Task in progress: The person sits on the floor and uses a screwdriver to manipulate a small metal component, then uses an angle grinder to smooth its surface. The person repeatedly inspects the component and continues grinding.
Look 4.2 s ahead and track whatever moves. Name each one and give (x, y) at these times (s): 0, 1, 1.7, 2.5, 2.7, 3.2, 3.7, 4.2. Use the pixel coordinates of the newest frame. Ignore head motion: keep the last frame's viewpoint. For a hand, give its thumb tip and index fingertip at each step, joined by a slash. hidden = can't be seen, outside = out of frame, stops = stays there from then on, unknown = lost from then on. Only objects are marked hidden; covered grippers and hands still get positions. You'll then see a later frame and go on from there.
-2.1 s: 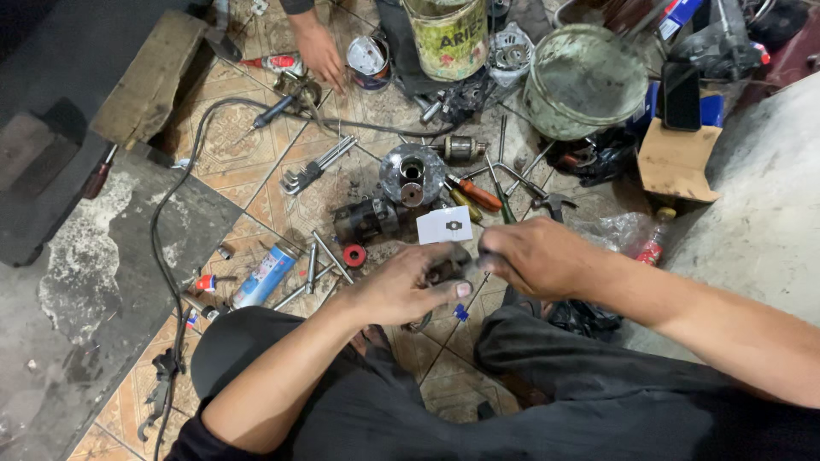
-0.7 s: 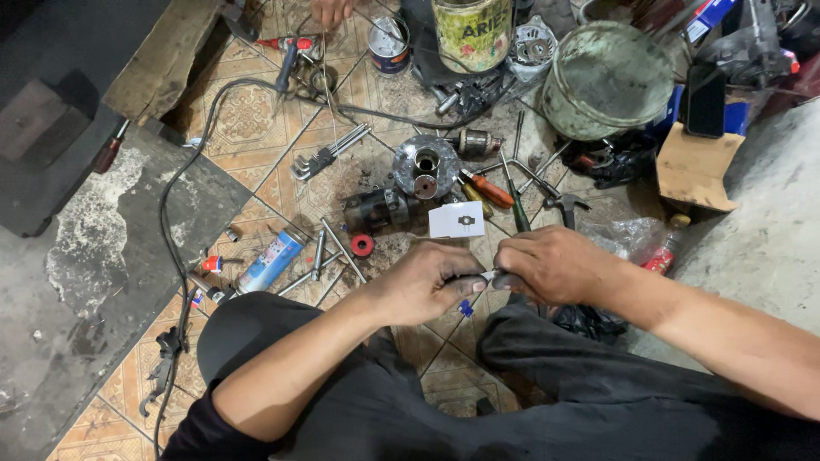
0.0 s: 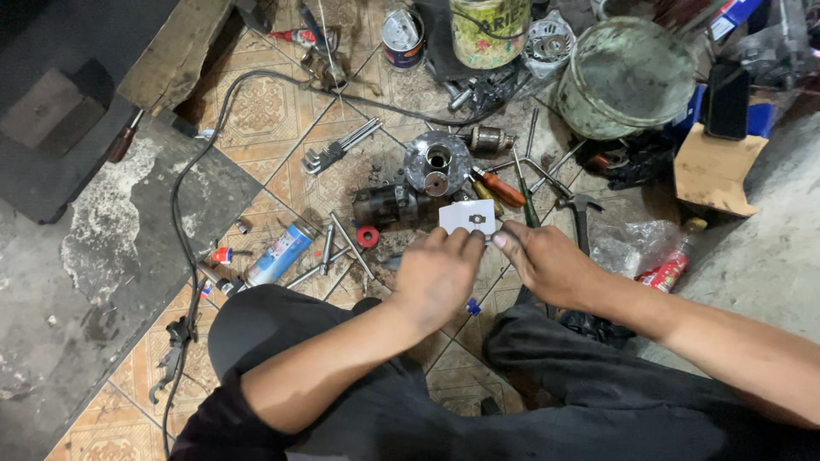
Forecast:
black-handled scissors: hidden hidden (474, 267) (443, 248) (471, 239) (474, 259) hidden hidden
small metal component: (497, 239) (492, 242) (497, 267) (504, 253) (497, 236) (498, 260) (504, 239) (497, 212)
left hand: (467, 260)/(471, 237) (454, 264)/(462, 242) (471, 278)/(474, 268) (462, 264)/(475, 232) (454, 255)/(469, 229) (467, 268)/(476, 249) (453, 254)/(466, 228) (441, 314)/(439, 307)
right hand: (497, 243)/(503, 242) (490, 230)/(492, 246) (499, 277)/(515, 259) (498, 232)/(520, 266) (490, 263)/(505, 235) (493, 270)/(514, 255) (503, 223)/(526, 260) (499, 222)/(501, 224)

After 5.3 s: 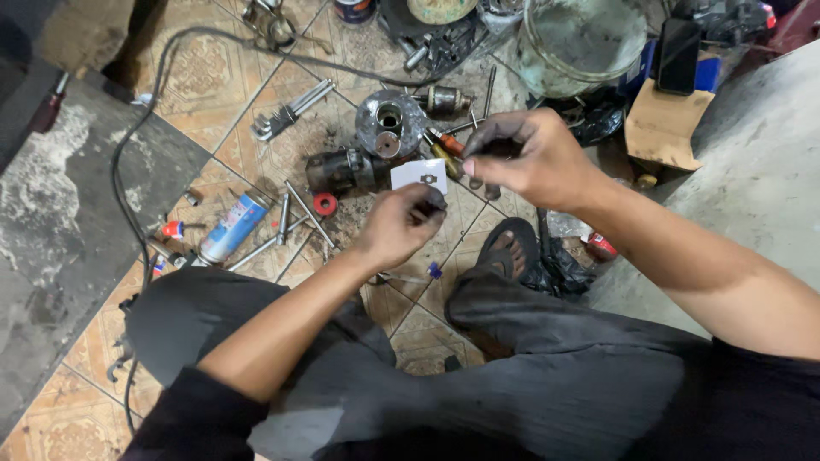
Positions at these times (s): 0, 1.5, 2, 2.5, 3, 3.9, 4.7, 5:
small metal component: (466, 156) (409, 183) (401, 176) (405, 175) (406, 175) (413, 167) (425, 191) (402, 161)
left hand: (435, 222)/(433, 209) (396, 195)/(394, 179) (397, 189)/(393, 165) (400, 188)/(398, 164) (397, 189)/(400, 170) (397, 184)/(399, 164) (398, 224)/(386, 209) (401, 164)/(405, 154)
right hand: (463, 170)/(464, 157) (424, 204)/(418, 187) (414, 197)/(410, 167) (416, 198)/(407, 170) (422, 198)/(415, 171) (425, 191)/(419, 160) (425, 199)/(426, 190) (410, 168)/(411, 154)

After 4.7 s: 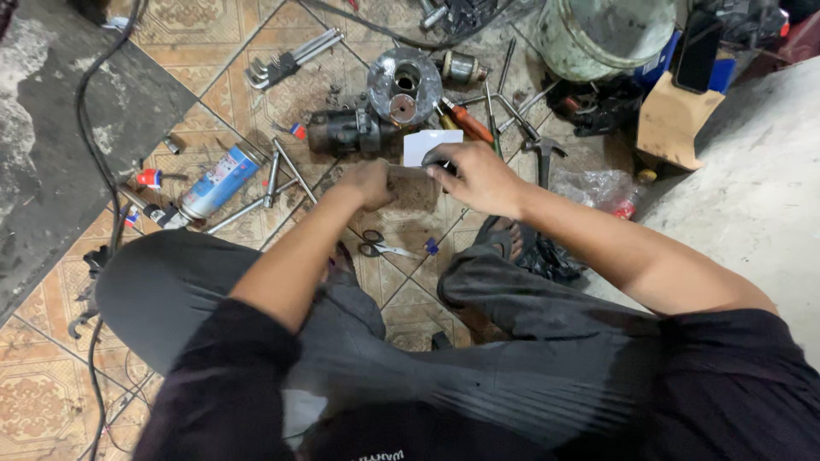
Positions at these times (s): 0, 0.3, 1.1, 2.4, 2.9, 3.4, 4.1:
small metal component: (432, 164) (417, 129) (397, 74) hidden hidden (345, 142) (325, 161)
left hand: (394, 196)/(383, 178) (414, 132)/(419, 122) (393, 71)/(393, 67) (377, 119)/(376, 122) (361, 145)/(348, 142) (340, 149)/(337, 150) (318, 172)/(309, 163)
right hand: (432, 172)/(433, 163) (425, 137)/(427, 122) (352, 226)/(359, 216) (382, 192)/(374, 175) (356, 177)/(360, 168) (344, 144)/(347, 136) (326, 177)/(327, 153)

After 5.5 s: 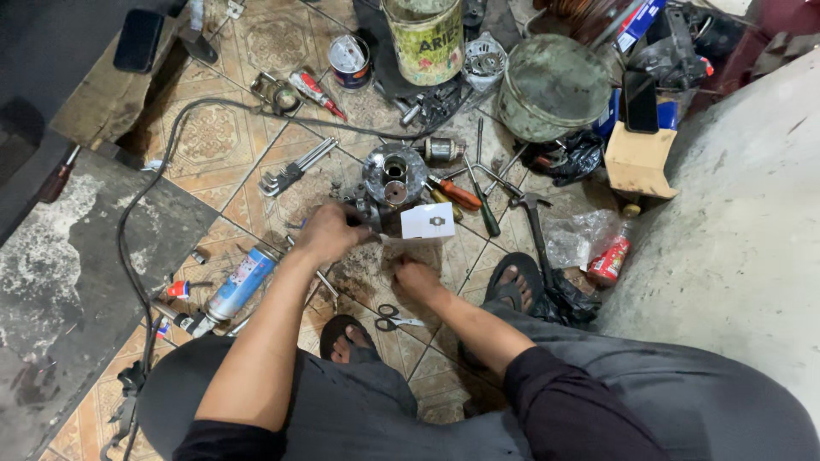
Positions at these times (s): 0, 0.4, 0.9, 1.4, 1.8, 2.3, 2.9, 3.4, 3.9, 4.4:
small metal component: hidden (318, 191) (355, 198) (379, 184) (386, 192) (381, 191) (352, 195) (368, 200) (357, 172) (347, 177)
left hand: (366, 232)/(362, 223) (318, 199)/(318, 189) (349, 198)/(346, 188) (371, 182)/(366, 179) (387, 205)/(383, 197) (381, 204)/(368, 190) (347, 196)/(333, 186) (366, 209)/(370, 189) (353, 179)/(351, 170) (347, 182)/(346, 182)
right hand: (385, 272)/(387, 260) (362, 220)/(354, 216) (374, 200)/(364, 197) (395, 189)/(392, 174) (396, 189)/(396, 181) (392, 197)/(392, 181) (438, 168)/(437, 160) (411, 180)/(411, 170) (412, 345)/(422, 330) (399, 322)/(406, 306)

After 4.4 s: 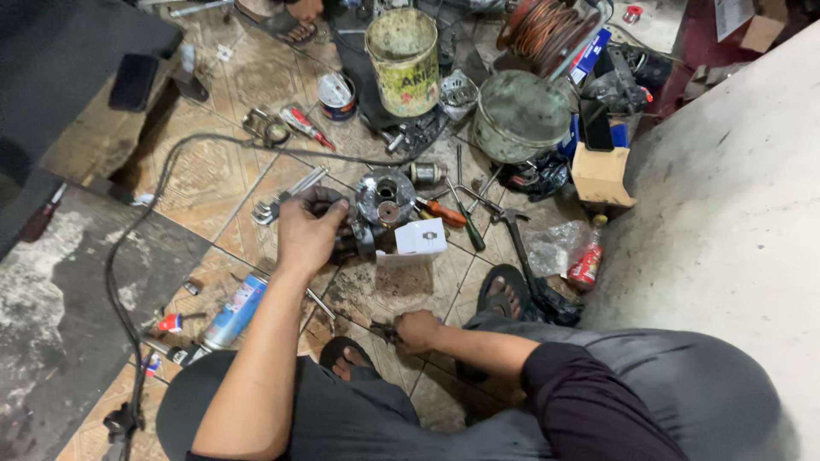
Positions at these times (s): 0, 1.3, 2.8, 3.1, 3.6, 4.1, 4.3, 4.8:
black-handled scissors: (387, 332) (411, 179) (417, 192) (416, 215) (438, 219) (461, 259) (465, 265) (460, 254)
small metal component: (343, 200) (384, 163) (404, 186) (415, 196) (457, 210) (466, 263) (472, 271) (470, 259)
left hand: (344, 204)/(342, 204) (382, 167)/(380, 160) (406, 192)/(397, 163) (417, 208)/(425, 200) (441, 230)/(439, 232) (460, 270)/(456, 260) (450, 280)/(451, 273) (437, 270)/(445, 259)
right hand: (395, 343)/(400, 327) (405, 191)/(398, 160) (423, 185)/(412, 183) (416, 196)/(406, 176) (472, 230)/(455, 205) (485, 268)/(475, 252) (486, 276)/(479, 256) (470, 275)/(483, 253)

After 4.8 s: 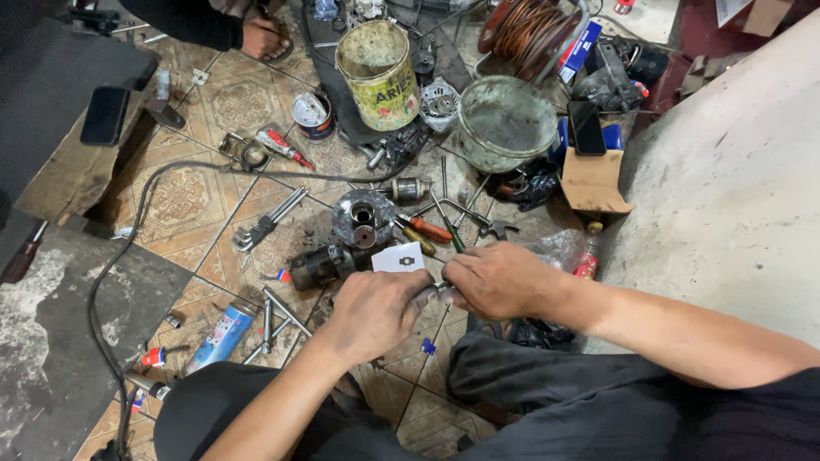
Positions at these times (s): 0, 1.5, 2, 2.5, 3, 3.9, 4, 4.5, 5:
black-handled scissors: (430, 287) hidden (429, 302) (435, 312) (434, 307) (432, 297) (437, 298) (377, 284) (432, 274)
small metal component: (447, 286) (446, 268) (442, 302) (449, 312) (449, 288) (448, 296) (452, 297) (447, 286) (443, 266)
left hand: (410, 302)/(419, 290) (418, 297)/(427, 272) (423, 314)/(426, 301) (426, 323)/(431, 315) (410, 308)/(421, 290) (411, 309)/(425, 298) (415, 312)/(427, 299) (414, 302)/(420, 291) (414, 294)/(418, 280)
right hand: (448, 303)/(461, 279) (444, 264)/(463, 292) (457, 311)/(452, 288) (455, 325)/(470, 303) (448, 285)/(463, 299) (461, 303)/(458, 285) (462, 306)/(466, 288) (445, 287)/(457, 290) (445, 293)/(456, 275)

